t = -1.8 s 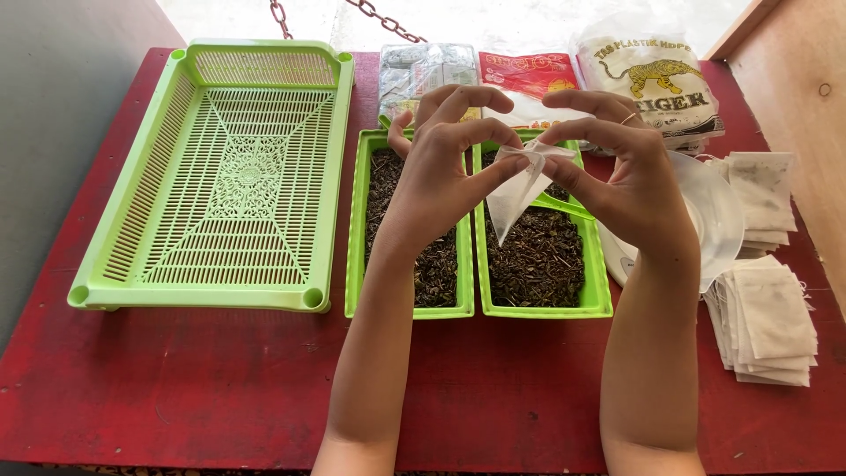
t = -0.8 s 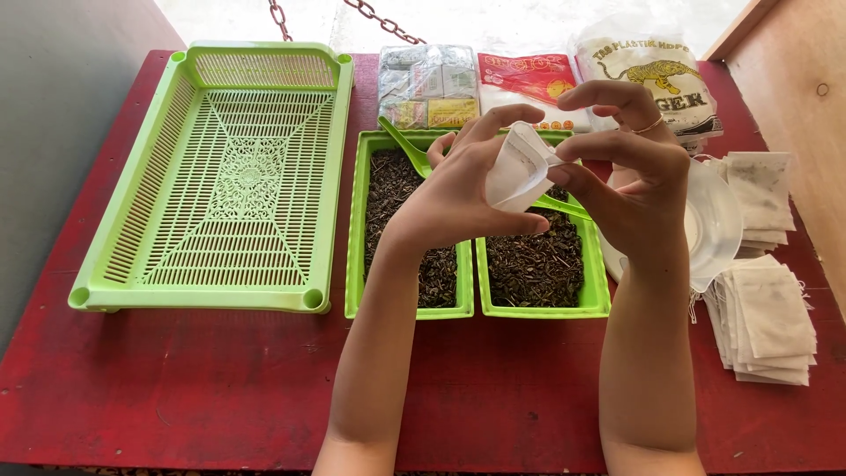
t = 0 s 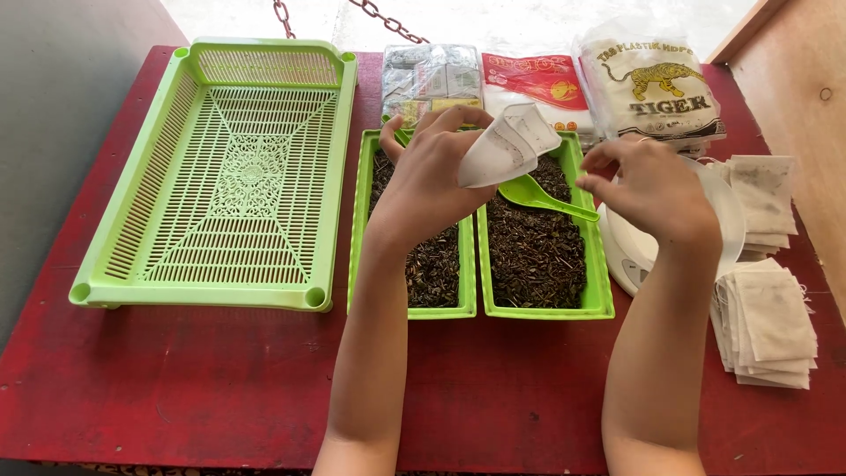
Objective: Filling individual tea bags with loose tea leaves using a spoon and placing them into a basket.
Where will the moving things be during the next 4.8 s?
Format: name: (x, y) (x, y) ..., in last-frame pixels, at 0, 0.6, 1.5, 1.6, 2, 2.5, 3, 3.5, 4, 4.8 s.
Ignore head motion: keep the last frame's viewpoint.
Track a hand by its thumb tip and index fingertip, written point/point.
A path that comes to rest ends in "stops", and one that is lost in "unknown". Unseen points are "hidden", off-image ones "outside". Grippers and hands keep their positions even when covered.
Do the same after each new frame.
white tea bag: (509, 147) (512, 149) (516, 149) (515, 150) (515, 149) (514, 149) (504, 157) (517, 186) (538, 182) (527, 163)
green plastic spoon: (539, 197) (541, 191) (537, 185) (537, 184) (535, 182) (566, 172) (609, 156) (625, 155) (619, 150) (606, 128)
left hand: (494, 187)/(504, 168) (498, 188)/(505, 164) (509, 187)/(510, 180) (507, 188)/(510, 180) (501, 189)/(509, 178) (499, 187)/(505, 177) (466, 193)/(471, 177) (470, 216)/(479, 206) (499, 216)/(501, 207) (518, 197)/(515, 195)
right hand: (577, 179)/(582, 173) (589, 200)/(576, 186) (571, 136)/(562, 116) (567, 153)/(565, 131) (551, 164)/(560, 162) (601, 133)/(605, 137) (678, 108)/(667, 114) (711, 105)/(687, 119) (686, 107)/(671, 133) (711, 141)/(686, 121)

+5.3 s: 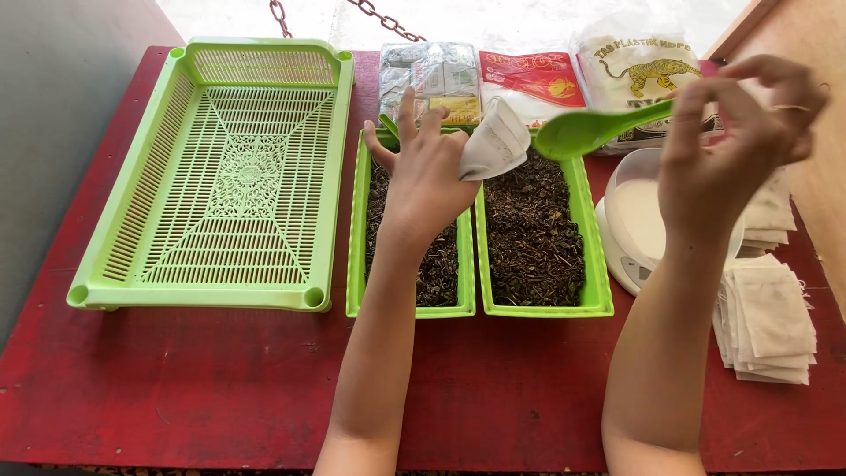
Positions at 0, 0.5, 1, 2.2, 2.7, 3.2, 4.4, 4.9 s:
white tea bag: (494, 143) (496, 142) (525, 131) (542, 110) (550, 90) (564, 84) (527, 127) (544, 134)
green plastic spoon: (601, 127) (545, 184) (524, 200) stops
left hand: (473, 182)/(469, 169) (477, 177)/(469, 171) (506, 170)/(497, 141) (533, 174)/(513, 153) (514, 154)/(506, 132) (522, 146)/(509, 137) (528, 178)/(504, 169) (536, 153)/(515, 149)
right hand: (698, 78)/(686, 112) (590, 149)/(594, 166) (533, 182)/(533, 139) (569, 126)/(571, 115) (547, 145)/(551, 123) (536, 169)/(540, 139) (543, 159)/(538, 126) (547, 156)/(550, 136)

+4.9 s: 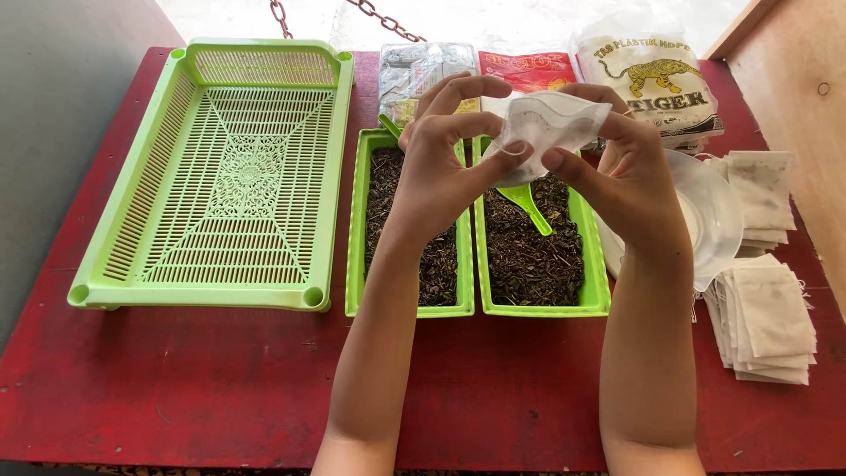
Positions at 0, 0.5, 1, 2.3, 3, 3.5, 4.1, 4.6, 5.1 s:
white tea bag: (542, 132) (552, 139) (556, 141) (550, 131) (558, 145) (562, 142) (549, 138) (535, 132) (539, 146)
left hand: (534, 151)/(514, 148) (540, 169)/(518, 183) (529, 187)/(527, 174) (528, 147)/(515, 161) (527, 180)/(532, 163) (541, 180)/(532, 166) (524, 147)/(525, 140) (514, 136)/(500, 147) (521, 154)/(497, 140)
right hand: (545, 155)/(548, 134) (539, 146)/(542, 123) (542, 157)/(548, 128) (541, 143)/(538, 118) (535, 156)/(533, 105) (541, 149)/(550, 114) (541, 148)/(541, 122) (542, 145)/(542, 130) (538, 144)/(544, 133)

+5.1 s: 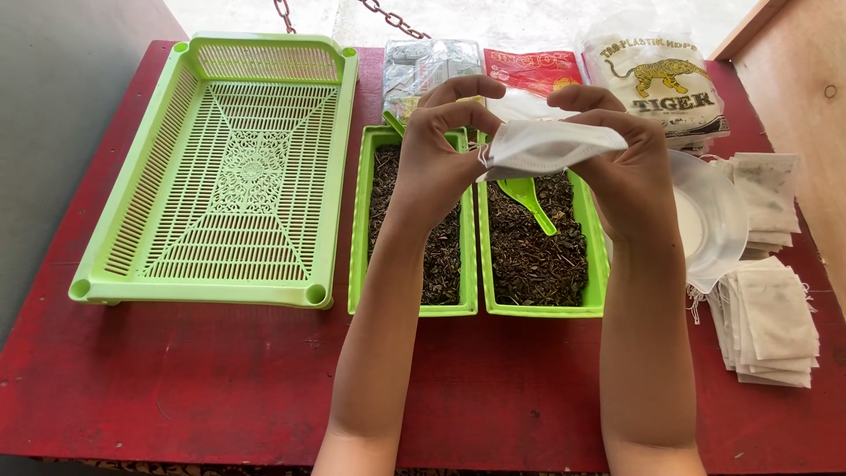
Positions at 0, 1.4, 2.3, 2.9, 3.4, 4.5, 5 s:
white tea bag: (547, 145) (541, 146) (543, 115) (542, 136) (542, 156) (525, 155) (515, 149)
left hand: (528, 153)/(505, 138) (543, 176)/(528, 149) (533, 142)/(527, 129) (527, 129)/(516, 136) (519, 131)/(516, 126) (513, 135)/(505, 131) (493, 125)/(496, 119)
right hand: (546, 144)/(553, 132) (527, 161)/(537, 141) (548, 148)/(542, 120) (562, 144)/(575, 133) (567, 136)/(575, 121) (554, 119)/(557, 115) (553, 119)/(561, 114)

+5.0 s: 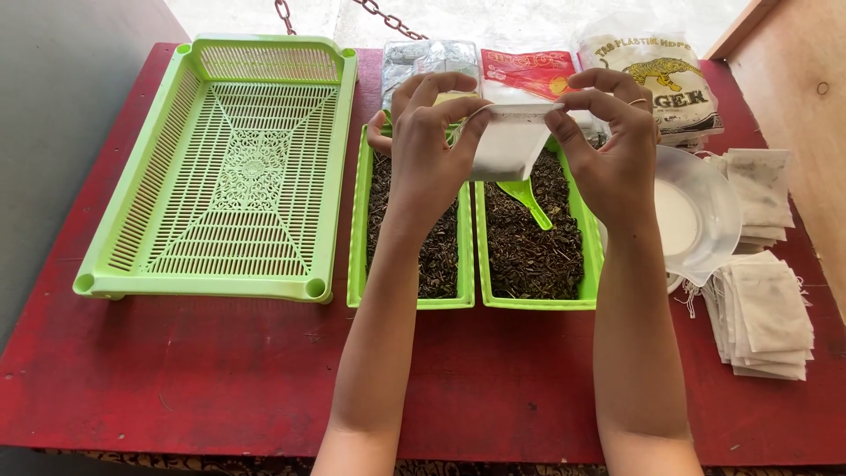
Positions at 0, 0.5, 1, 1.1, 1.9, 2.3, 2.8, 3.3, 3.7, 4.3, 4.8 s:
white tea bag: (510, 141) (505, 139) (586, 138) (607, 142) (696, 170) (686, 157) (682, 153) (682, 153) (676, 154) (691, 153) (638, 120)
left hand: (488, 117)/(491, 112) (476, 114)/(474, 117) (566, 110)/(563, 112) (587, 112)/(584, 117) (683, 137)/(681, 139) (671, 117)/(672, 122) (641, 114)/(640, 117) (649, 128)/(633, 136) (658, 128)/(640, 133) (669, 128)/(661, 131) (609, 94)/(602, 98)
right hand: (547, 112)/(554, 107) (548, 112)/(555, 107) (638, 116)/(649, 106) (660, 120)/(671, 112) (747, 165)/(749, 165) (740, 140)/(736, 141) (760, 154)/(756, 145) (752, 156)/(742, 154) (719, 141)/(718, 146) (737, 145)/(737, 146) (687, 101)/(691, 97)

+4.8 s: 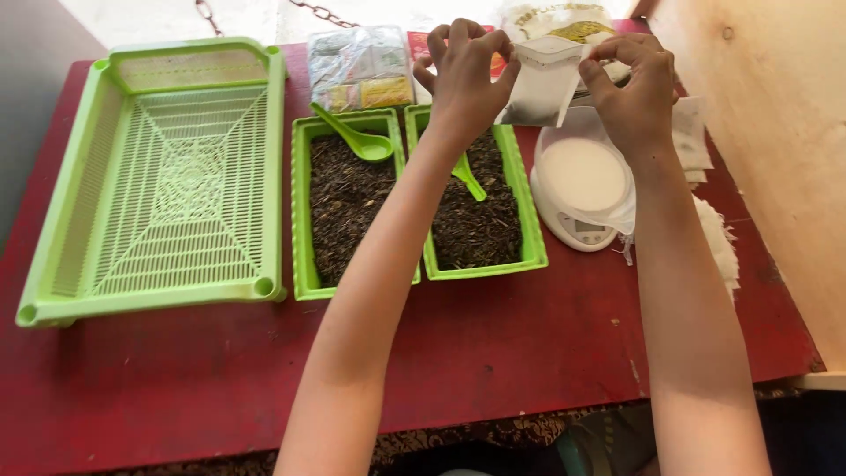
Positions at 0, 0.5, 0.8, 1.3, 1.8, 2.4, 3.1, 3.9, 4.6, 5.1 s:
white tea bag: (545, 85) (335, 85) (252, 77) (233, 69) (247, 76) (241, 56) (237, 69) stops
white tea bag: (689, 132) (689, 132) (689, 132) (689, 132) (689, 132) (689, 132) (689, 132) (684, 131) (668, 48) (387, 97)
left hand: (513, 63)/(507, 68) (291, 71)/(287, 70) (206, 56)/(199, 58) (191, 57)/(186, 54) (193, 59)/(206, 62) (225, 56)/(223, 62) (470, 80)/(467, 89) (659, 136)/(650, 127) (633, 40)/(616, 86) (366, 70)/(367, 88)
right hand: (584, 61)/(587, 57) (367, 75)/(370, 72) (279, 61)/(280, 57) (243, 45)/(242, 40) (255, 51)/(256, 47) (260, 67)/(257, 64) (497, 79)/(493, 76) (695, 137)/(701, 139) (673, 46)/(683, 42) (414, 107)/(424, 89)

